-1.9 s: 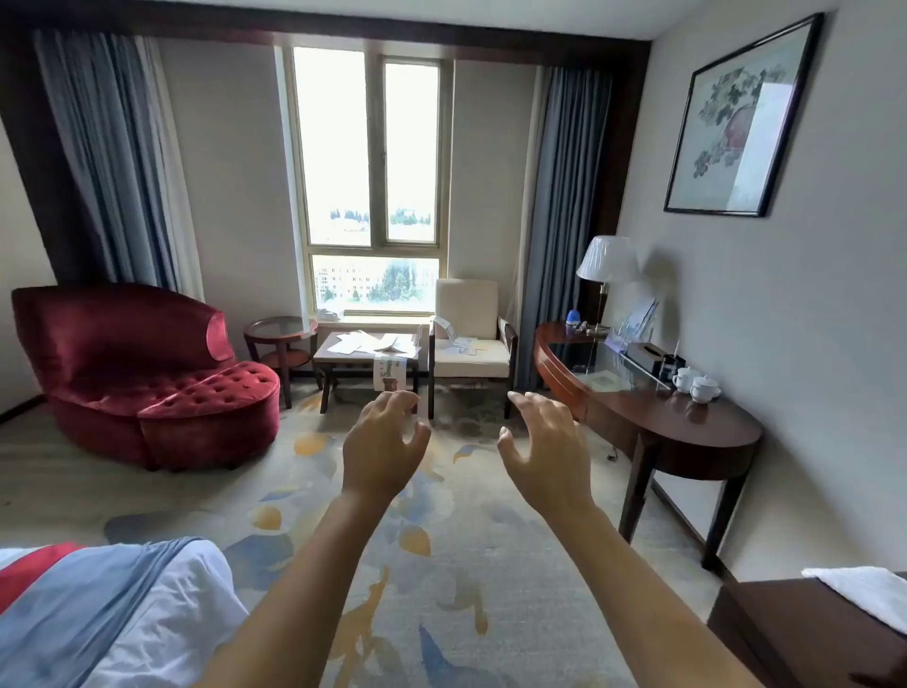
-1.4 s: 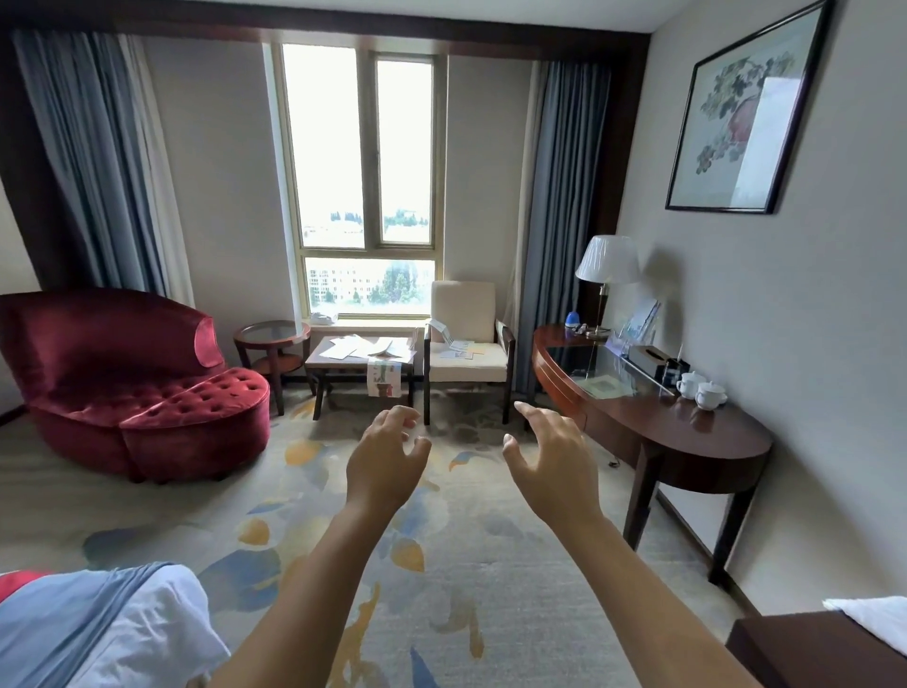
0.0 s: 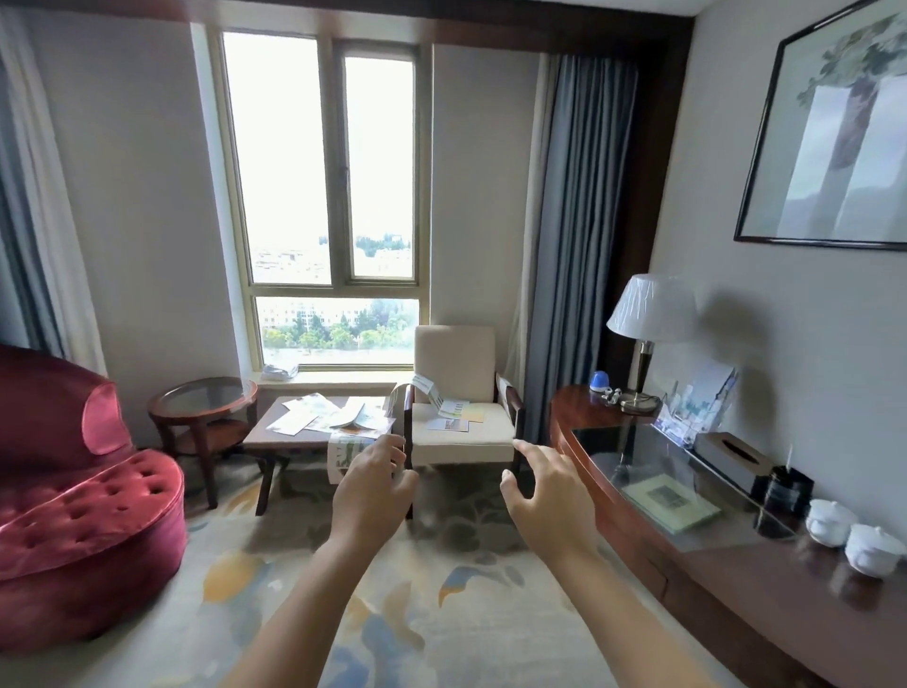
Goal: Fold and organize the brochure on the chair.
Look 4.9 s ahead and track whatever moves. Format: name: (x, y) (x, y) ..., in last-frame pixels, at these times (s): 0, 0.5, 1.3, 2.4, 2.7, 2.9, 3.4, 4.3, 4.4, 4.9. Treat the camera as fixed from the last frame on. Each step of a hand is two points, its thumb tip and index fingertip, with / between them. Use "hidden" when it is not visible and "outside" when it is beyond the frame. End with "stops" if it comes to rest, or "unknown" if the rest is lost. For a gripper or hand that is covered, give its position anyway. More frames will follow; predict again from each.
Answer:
left hand: (408, 466)/(406, 444) (422, 399)/(420, 382) (425, 348)/(423, 340) (435, 321)/(435, 317) (436, 321)/(435, 317) (439, 324)/(438, 321) (444, 358)/(442, 357) (464, 394)/(465, 393) (471, 386)/(473, 385) (478, 379)/(481, 379)
right hand: (507, 470)/(514, 438) (489, 402)/(495, 386) (471, 347)/(476, 338) (470, 321)/(473, 317) (469, 325)/(472, 322) (469, 328)/(472, 326) (471, 360)/(472, 359) (495, 377)/(502, 369) (497, 380)/(504, 373) (503, 384)/(506, 381)

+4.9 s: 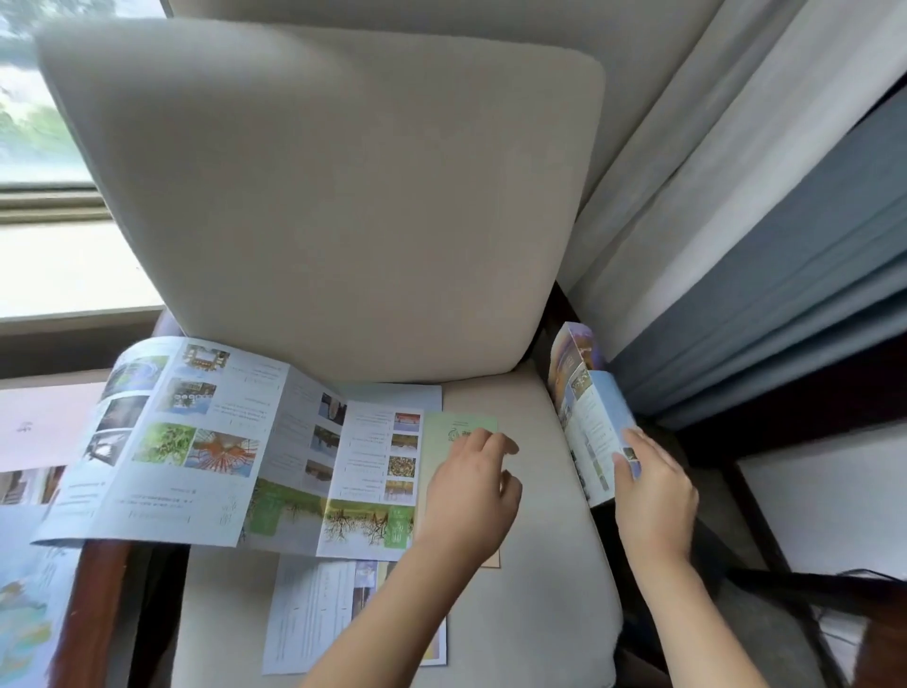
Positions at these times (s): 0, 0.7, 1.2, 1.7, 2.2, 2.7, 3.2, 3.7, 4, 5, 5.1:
brochure with colorful fields cover: (592, 414) (416, 553) (396, 585) (427, 573) (419, 564) (391, 571) (409, 582) (441, 590) (522, 570) (482, 587) (482, 587)
left hand: (504, 465)/(515, 441) (314, 569)/(310, 552) (296, 616)/(283, 606) (331, 600)/(325, 579) (330, 588)/(341, 580) (337, 605)/(335, 572) (388, 598)/(381, 562) (412, 585)/(407, 553) (500, 585)/(493, 547) (404, 517)/(380, 484) (383, 517)/(378, 479)
right hand: (621, 458)/(630, 430) (326, 644)/(337, 618) (449, 608)/(499, 569) (460, 593)/(502, 553) (399, 642)/(396, 607) (410, 616)/(436, 564) (445, 592)/(440, 572) (479, 595)/(497, 576) (561, 564)/(573, 551) (463, 543)/(455, 510) (464, 532)/(455, 497)

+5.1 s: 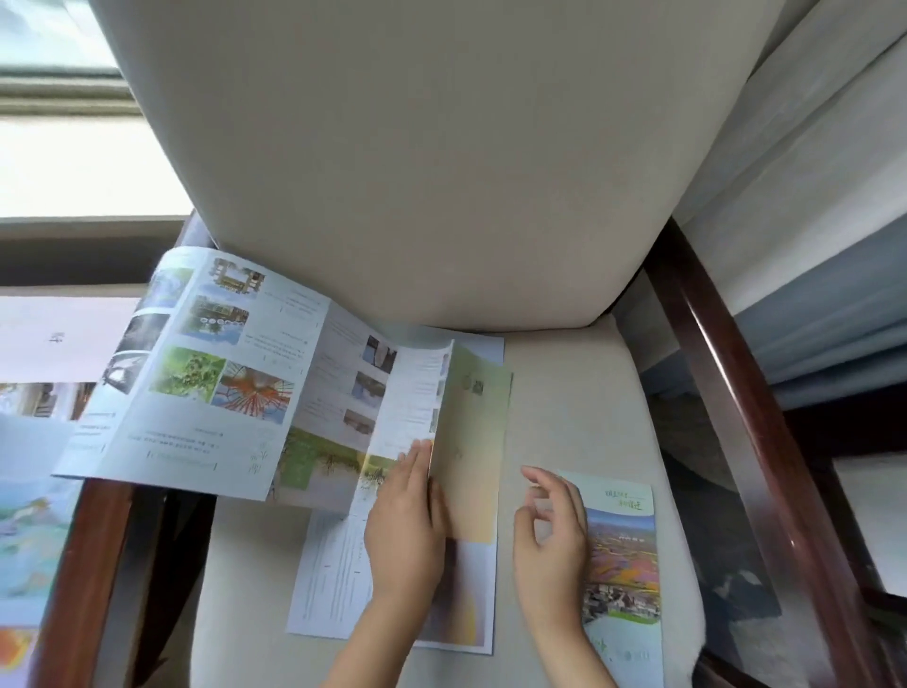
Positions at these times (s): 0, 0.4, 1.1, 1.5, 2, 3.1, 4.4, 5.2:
brochure with white blossom cover and green-orange back: (305, 404) (298, 422) (388, 493) (390, 511) (378, 516) (409, 536) (621, 572) (620, 578)
brochure with horse statue cover: (343, 567) (343, 567) (343, 567) (343, 567) (343, 567) (343, 567) (343, 567) (441, 539)
left hand: (432, 480)/(428, 435) (438, 569)/(490, 503) outside (404, 585)/(383, 500) (349, 582)/(272, 522) (402, 538)/(372, 494) (486, 624)/(476, 528) (396, 530)/(387, 563)
right hand: (529, 509)/(524, 467) (521, 538)/(499, 525) outside (457, 566)/(430, 487) (469, 591)/(468, 581) (449, 554)/(423, 518) (635, 590)/(655, 550) (531, 545)/(526, 526)

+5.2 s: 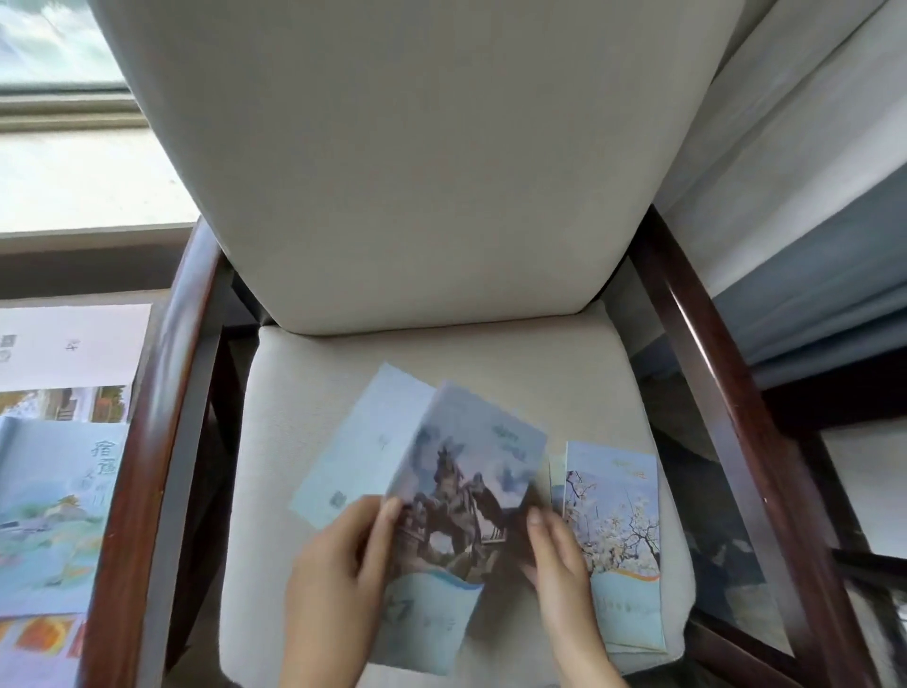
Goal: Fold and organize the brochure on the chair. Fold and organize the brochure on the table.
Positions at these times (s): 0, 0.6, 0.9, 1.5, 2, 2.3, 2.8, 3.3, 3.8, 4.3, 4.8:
brochure with colorful fields cover: (556, 496) (556, 496) (556, 496) (556, 496) (548, 454) hidden hidden hidden hidden hidden hidden
brochure with white blossom cover and green-orange back: (615, 539) (615, 539) (615, 539) (615, 539) (531, 451) hidden hidden hidden hidden hidden hidden
brochure with horse statue cover: (446, 518) (419, 507) (442, 519) (612, 531) (576, 511) (519, 463) (505, 438) (473, 461) (491, 446) stops
left hand: (405, 502)/(398, 534) (418, 537)/(378, 477) (421, 522)/(403, 484) (590, 559)/(551, 506) (561, 481)/(549, 484) (493, 475)/(486, 446) (471, 451)/(472, 434) (456, 474)/(431, 449) (417, 480)/(411, 447) outside outside
right hand: (530, 516)/(524, 500) (458, 534)/(460, 528) (466, 515)/(463, 495) (619, 553)/(657, 528) (583, 518)/(599, 496) (529, 470)/(547, 461) (511, 458)/(522, 426) (488, 475)/(516, 440) (521, 460)/(548, 431) outside outside

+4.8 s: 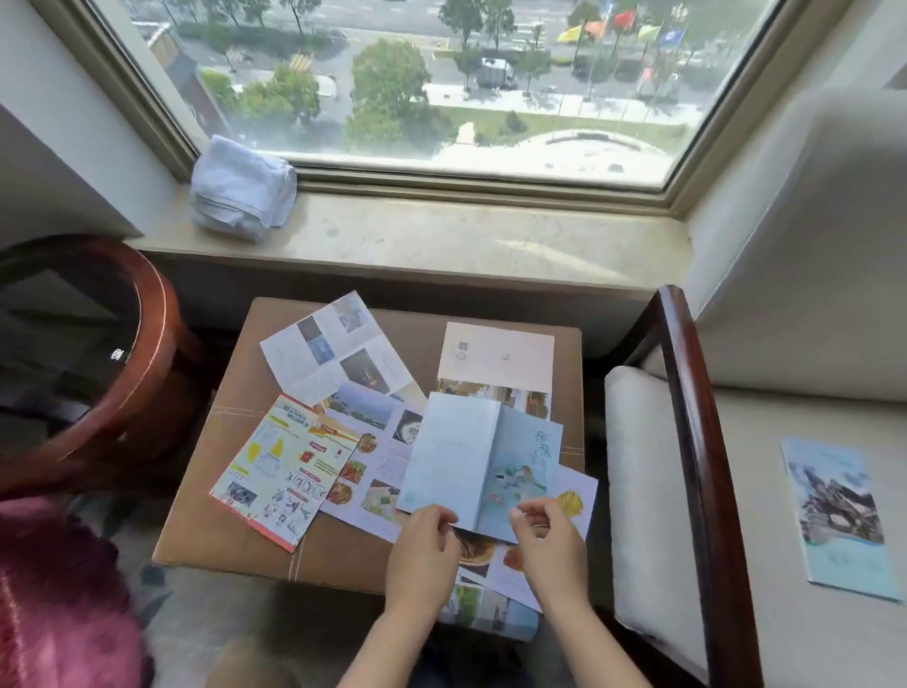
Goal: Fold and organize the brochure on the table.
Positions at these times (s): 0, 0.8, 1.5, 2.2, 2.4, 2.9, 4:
light blue illustrated booklet: (482, 465) (473, 447) (455, 407) (525, 363) (520, 360) (497, 353) (497, 353)
red fire safety leaflet: (286, 470) (286, 470) (286, 470) (286, 470) (286, 470) (285, 462) (389, 463)
left hand: (450, 523)/(459, 514) (479, 489)/(448, 444) (438, 435)/(436, 417) (503, 395)/(489, 375) (497, 400)/(482, 372) (344, 484)/(305, 453) (365, 478)/(363, 464)
right hand: (515, 506)/(517, 508) (467, 456)/(483, 469) (476, 432)/(490, 424) (547, 400)/(557, 401) (540, 402)/(567, 396) (541, 534)/(566, 555) (381, 472)/(382, 453)

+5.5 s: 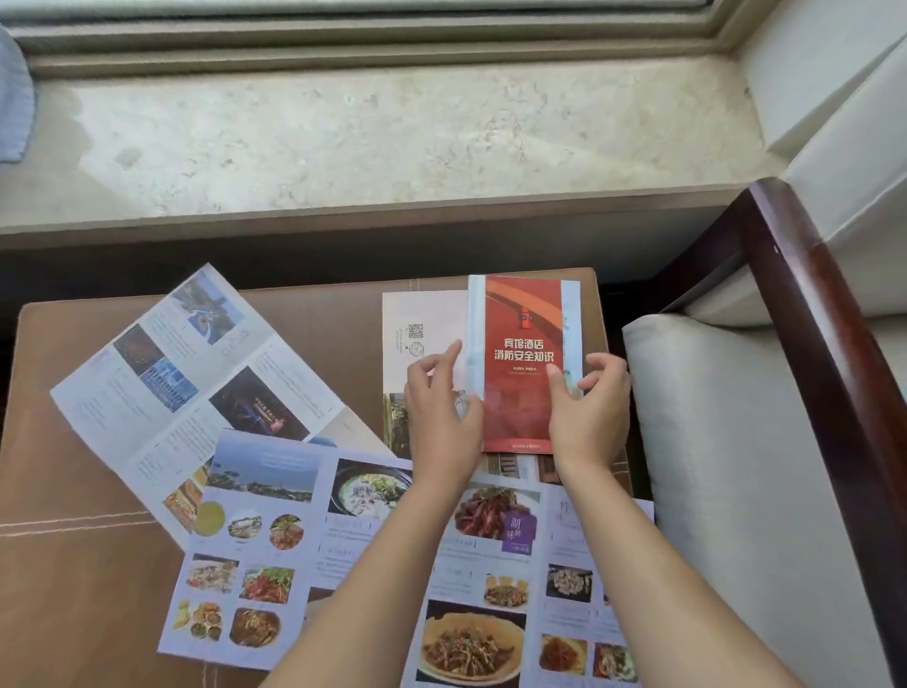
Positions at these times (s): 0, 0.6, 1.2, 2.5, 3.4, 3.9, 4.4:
red fire safety leaflet: (523, 363) (512, 380) stops
food brochure with crab cover: (439, 567) (421, 571) (423, 594) (448, 561) (519, 502) (528, 351) (531, 356)
left hand: (469, 388)/(457, 338) (253, 595)/(161, 558) (226, 634)/(220, 620) (485, 608)/(464, 563) (472, 505)/(487, 487) (498, 378)/(472, 336) (369, 568)/(337, 495)
right hand: (552, 363)/(585, 358) (592, 603)/(666, 599) (599, 623)/(604, 599) (459, 618)/(450, 574) (522, 530)/(533, 496) (547, 361)/(582, 339) (575, 566)/(590, 536)

